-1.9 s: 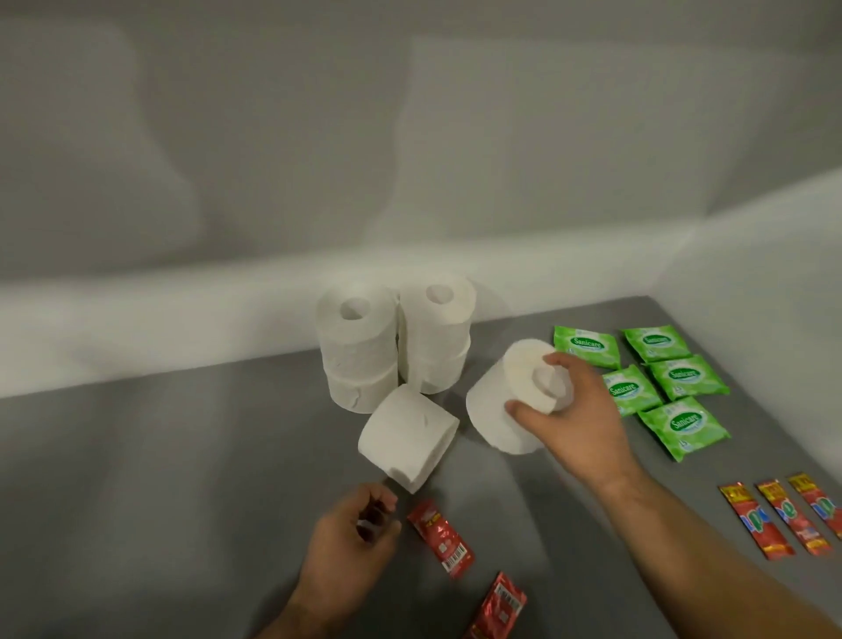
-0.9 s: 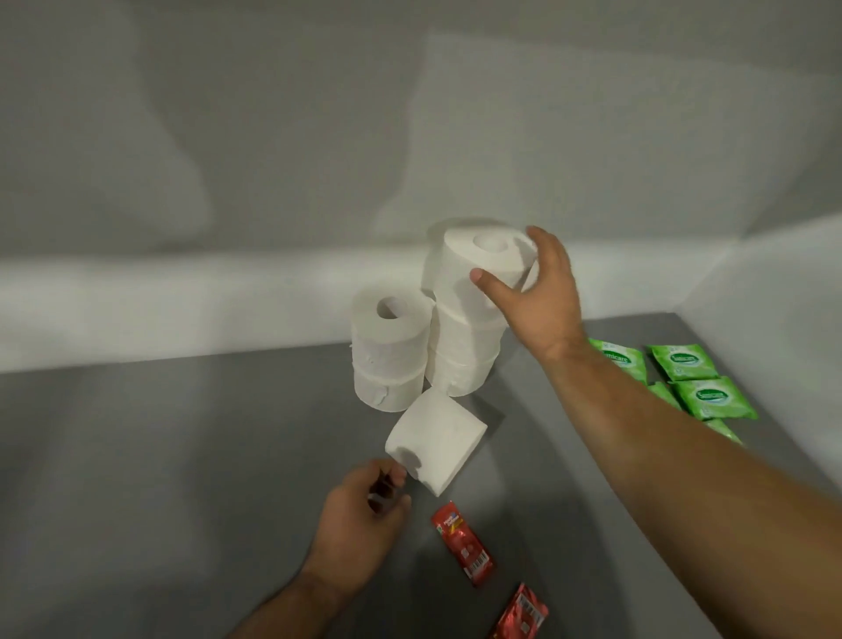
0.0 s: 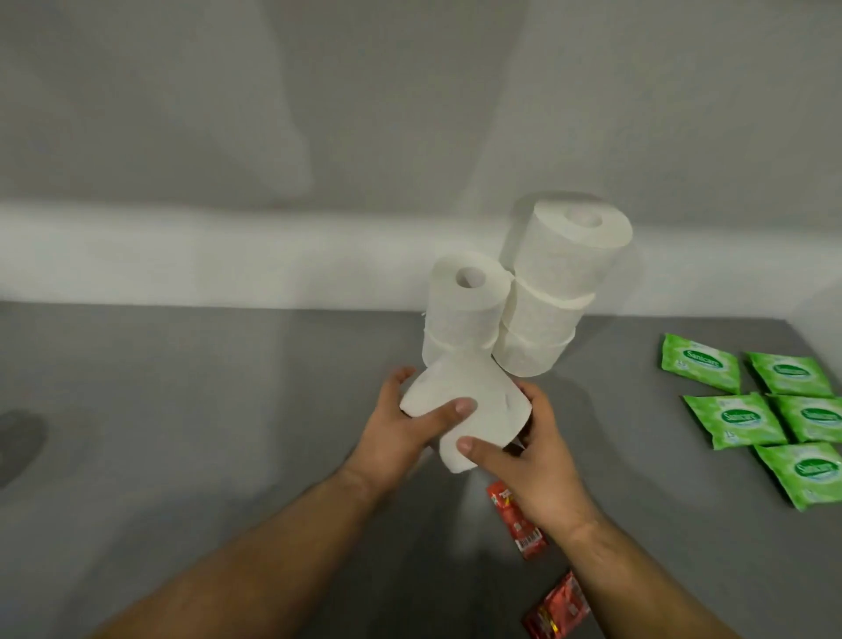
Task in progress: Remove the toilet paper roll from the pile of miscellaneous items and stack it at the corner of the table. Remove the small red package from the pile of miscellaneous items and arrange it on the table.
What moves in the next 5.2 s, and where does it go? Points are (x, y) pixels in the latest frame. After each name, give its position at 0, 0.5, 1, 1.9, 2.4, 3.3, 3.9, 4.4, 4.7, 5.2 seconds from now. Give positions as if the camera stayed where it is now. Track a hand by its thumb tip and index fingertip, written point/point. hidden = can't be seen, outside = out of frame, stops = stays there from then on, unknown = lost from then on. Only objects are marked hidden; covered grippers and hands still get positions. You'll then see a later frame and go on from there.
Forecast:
white toilet paper roll: (467, 406) (470, 207) (473, 242) (460, 248) stops
small red packet: (517, 519) (517, 519) (517, 519) (526, 539) (572, 502) (837, 608) outside outside stops
small red packet: (558, 609) (558, 609) (558, 609) (558, 609) (558, 609) (574, 606) (584, 604) (580, 586) (563, 556) (684, 610)
left hand: (472, 405)/(424, 369) (497, 232)/(428, 163) (503, 268)/(440, 196) (515, 556)/(544, 511) (572, 521)/(580, 505) (680, 635)/(677, 608) (598, 598)/(575, 568) (584, 594)/(573, 582) (562, 553)/(565, 546) (687, 589)/(686, 557)
right hand: (463, 446)/(500, 386) (534, 433)/(540, 400) (545, 448)/(555, 421) (588, 552)/(587, 530) (685, 573)/(680, 560) outside outside (716, 594)/(716, 596) (691, 601)/(687, 603) (724, 585)/(726, 544)

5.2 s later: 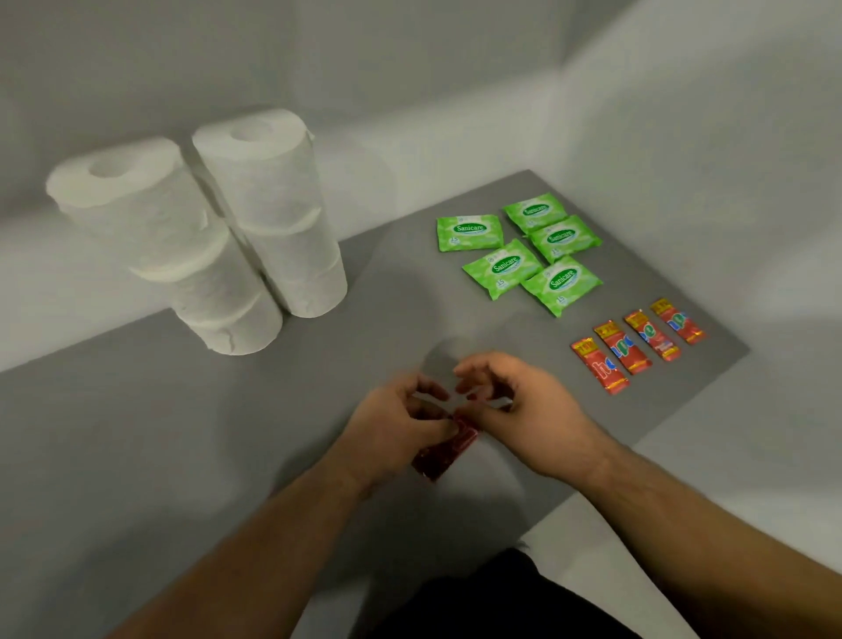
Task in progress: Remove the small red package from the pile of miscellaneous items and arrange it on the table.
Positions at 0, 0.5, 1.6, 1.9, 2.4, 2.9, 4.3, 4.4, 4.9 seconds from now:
small red packet: (446, 445) (575, 377) (597, 399) stops
small red packet: (651, 335) (651, 335) (651, 335) (651, 335) (669, 349) (664, 350) (660, 322) stops
left hand: (451, 427)/(446, 401) (522, 377)/(510, 357) (557, 432)/(550, 404) (610, 380)/(608, 345) (687, 345)/(673, 306) (681, 343)/(663, 304) (667, 349)/(651, 315) stops
right hand: (465, 409)/(457, 376) (599, 385)/(591, 373) (652, 390)/(644, 389) (705, 370)/(693, 362) (699, 351)/(689, 335) (694, 340)/(683, 326) (680, 359)/(672, 337) stops

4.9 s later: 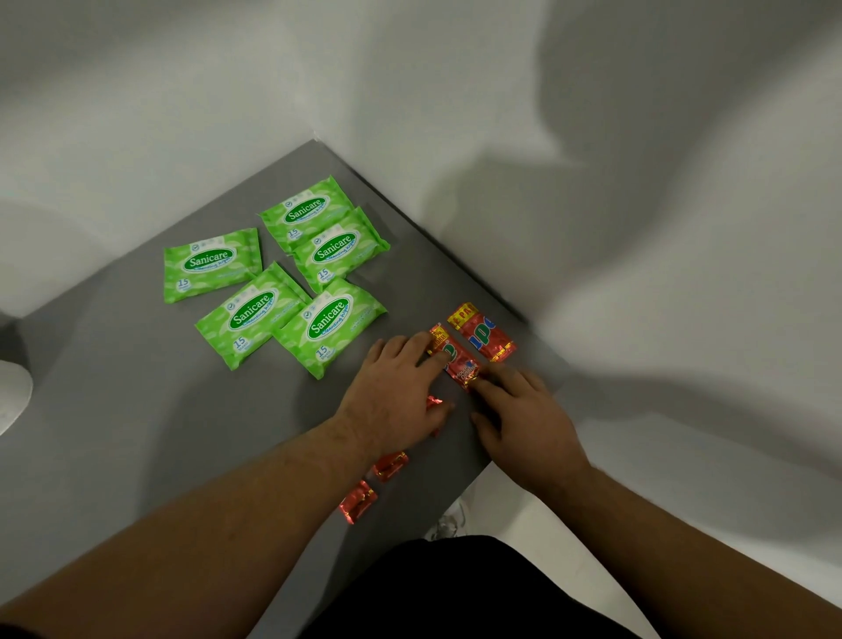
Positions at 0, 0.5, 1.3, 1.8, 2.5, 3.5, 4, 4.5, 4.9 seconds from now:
small red packet: (389, 464) (389, 464) (389, 464) (389, 464) (375, 439) (396, 411) stops
small red packet: (357, 501) (357, 501) (357, 501) (357, 501) (357, 501) (357, 501) (344, 485) (355, 466) (365, 442)
small red packet: (435, 408) (412, 400) (424, 382) stops
left hand: (453, 402)/(446, 346) (390, 426)/(393, 400) (406, 415)/(404, 377) (407, 416)/(406, 373) (355, 465)/(358, 435) (395, 441)/(378, 401) (338, 455)/(329, 428) (353, 485)/(332, 446) (363, 463)/(340, 423)
right hand: (471, 413)/(471, 376) (433, 461)/(423, 432) (439, 445)/(432, 406) (442, 447)/(434, 410) (412, 510)/(388, 469) (420, 481)/(407, 433) (421, 493)/(404, 459) (390, 527)/(368, 491) (392, 516)/(378, 464)

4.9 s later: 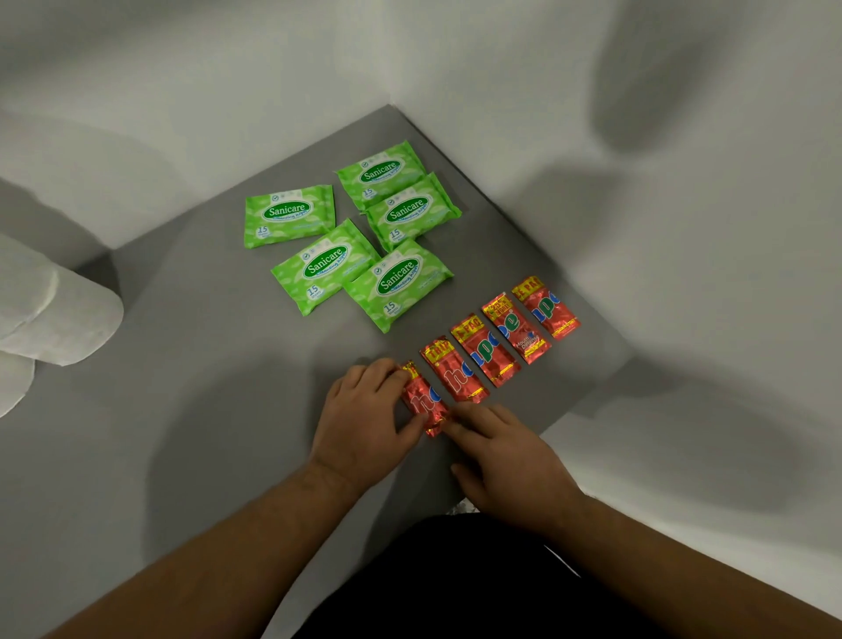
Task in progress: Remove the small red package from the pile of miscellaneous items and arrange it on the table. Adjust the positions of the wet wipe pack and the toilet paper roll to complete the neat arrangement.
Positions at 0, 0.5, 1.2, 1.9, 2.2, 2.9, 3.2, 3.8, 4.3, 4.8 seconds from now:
green wet wipe pack: (289, 213) (289, 213) (289, 213) (289, 213) (280, 212) (286, 184) (285, 185) (293, 185) stops
green wet wipe pack: (380, 173) (380, 173) (380, 173) (380, 173) (380, 173) (380, 173) (380, 173) (363, 154) (351, 135) (349, 132)
left hand: (423, 414)/(402, 376) (426, 410)/(403, 373) (295, 361)/(270, 339) (230, 260)/(211, 247) stops
right hand: (449, 466)/(437, 418) (447, 465)/(438, 413) (406, 365)/(396, 339) (293, 242)/(297, 231) (259, 218)/(284, 203) (261, 192)/(285, 169) (257, 178)/(281, 156) (348, 163)/(368, 143) (337, 146)/(359, 124) (336, 141)/(358, 120)

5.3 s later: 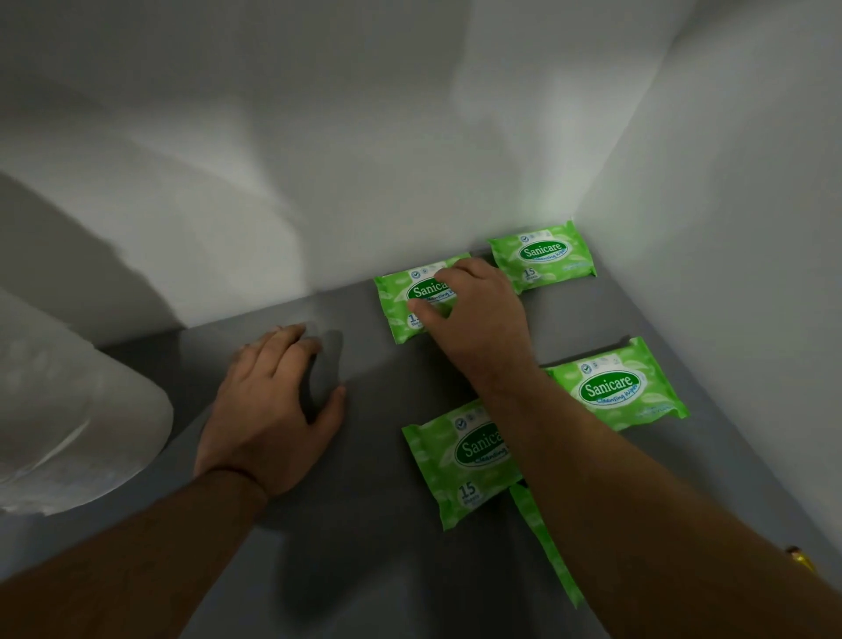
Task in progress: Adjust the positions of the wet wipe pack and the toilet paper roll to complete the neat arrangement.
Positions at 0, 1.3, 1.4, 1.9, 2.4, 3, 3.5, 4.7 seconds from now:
green wet wipe pack: (471, 455) (471, 455) (471, 455) (477, 439) (465, 373) (474, 368) stops
green wet wipe pack: (616, 389) (616, 389) (616, 389) (616, 389) (616, 389) (616, 389) (619, 377) (589, 319)
right hand: (415, 301)/(442, 278) (535, 264)/(536, 250) (534, 266)/(536, 252) (441, 446)/(476, 416) (435, 374)/(468, 353) (474, 354)/(501, 340) (582, 376)/(600, 391) (552, 310)/(592, 301)

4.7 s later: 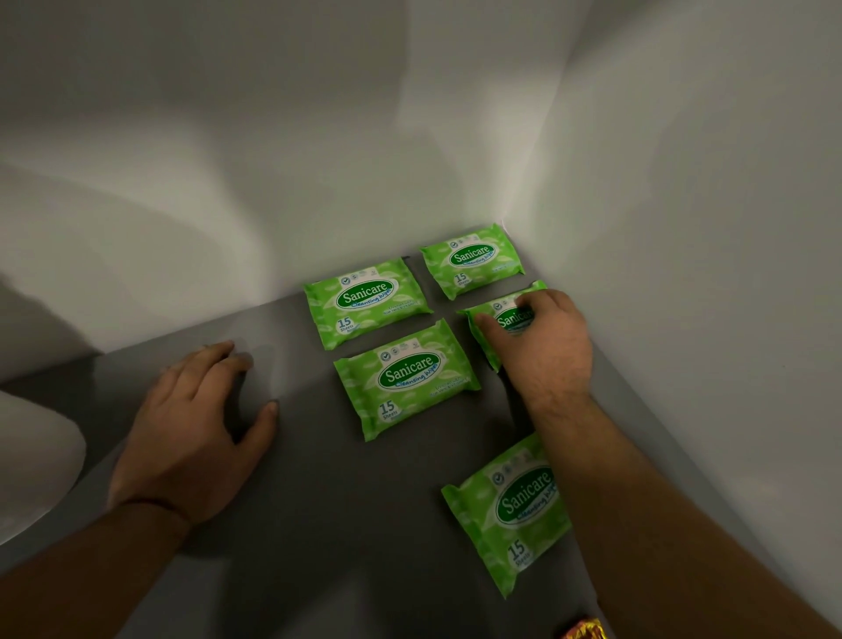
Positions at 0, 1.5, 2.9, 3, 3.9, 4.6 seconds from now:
green wet wipe pack: (518, 507) (509, 517) (502, 432) (502, 432) (512, 430) (512, 430)
left hand: (272, 409)/(245, 369) (271, 410)/(246, 367) (272, 409)/(245, 368) (272, 411)/(244, 369) (267, 428)/(243, 400) outside
right hand: (480, 312)/(518, 302) (508, 461)/(522, 453) (466, 454)/(508, 406) (466, 451)/(510, 403) (452, 554)/(470, 489) outside

